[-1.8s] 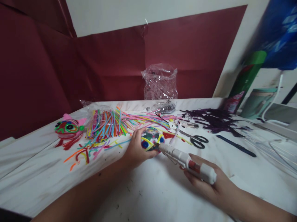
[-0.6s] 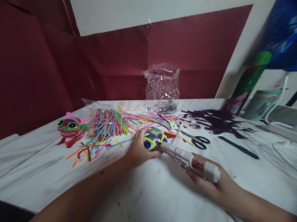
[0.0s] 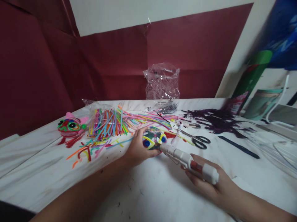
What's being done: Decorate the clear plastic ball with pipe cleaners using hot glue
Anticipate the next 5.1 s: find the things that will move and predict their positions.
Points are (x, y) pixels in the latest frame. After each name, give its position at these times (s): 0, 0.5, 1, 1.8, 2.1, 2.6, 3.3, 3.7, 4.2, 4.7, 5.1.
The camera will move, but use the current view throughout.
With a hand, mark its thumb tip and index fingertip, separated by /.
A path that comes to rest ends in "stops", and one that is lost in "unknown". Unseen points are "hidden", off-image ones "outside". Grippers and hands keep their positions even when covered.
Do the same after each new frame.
right hand: (187, 170)/(190, 176) (188, 169)/(192, 176) (187, 171)/(190, 176) (188, 171)/(189, 175) (187, 171)/(187, 174) (187, 171)/(186, 174) (187, 171)/(189, 174) (186, 171)/(189, 176) (187, 167)/(183, 168) (186, 171)/(183, 169) (185, 169)/(189, 176)

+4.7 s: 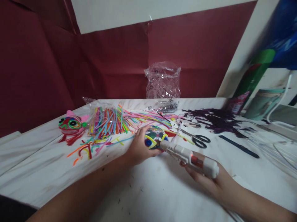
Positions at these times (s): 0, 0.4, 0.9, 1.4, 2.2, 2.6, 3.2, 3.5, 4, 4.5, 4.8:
right hand: (186, 169)/(183, 167) (185, 167)/(189, 174) (187, 168)/(190, 174) (187, 168)/(192, 176) (187, 169)/(191, 175) (187, 169)/(189, 174) (187, 168)/(192, 176) stops

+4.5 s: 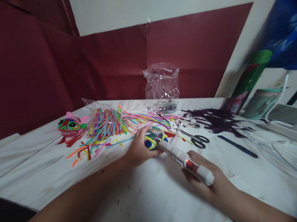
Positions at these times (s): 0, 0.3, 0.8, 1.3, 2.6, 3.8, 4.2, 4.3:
right hand: (186, 168)/(192, 176) (187, 167)/(192, 175) (185, 167)/(184, 170) (185, 166)/(182, 168) (186, 167)/(190, 174) stops

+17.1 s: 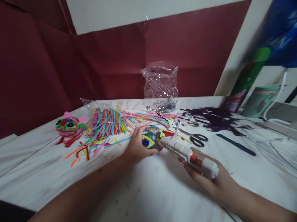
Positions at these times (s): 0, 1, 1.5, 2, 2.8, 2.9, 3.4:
right hand: (187, 163)/(185, 167) (186, 166)/(188, 171) (186, 165)/(193, 173) (186, 166)/(185, 169) (185, 167)/(185, 170) (186, 167)/(185, 168) (188, 163)/(184, 167)

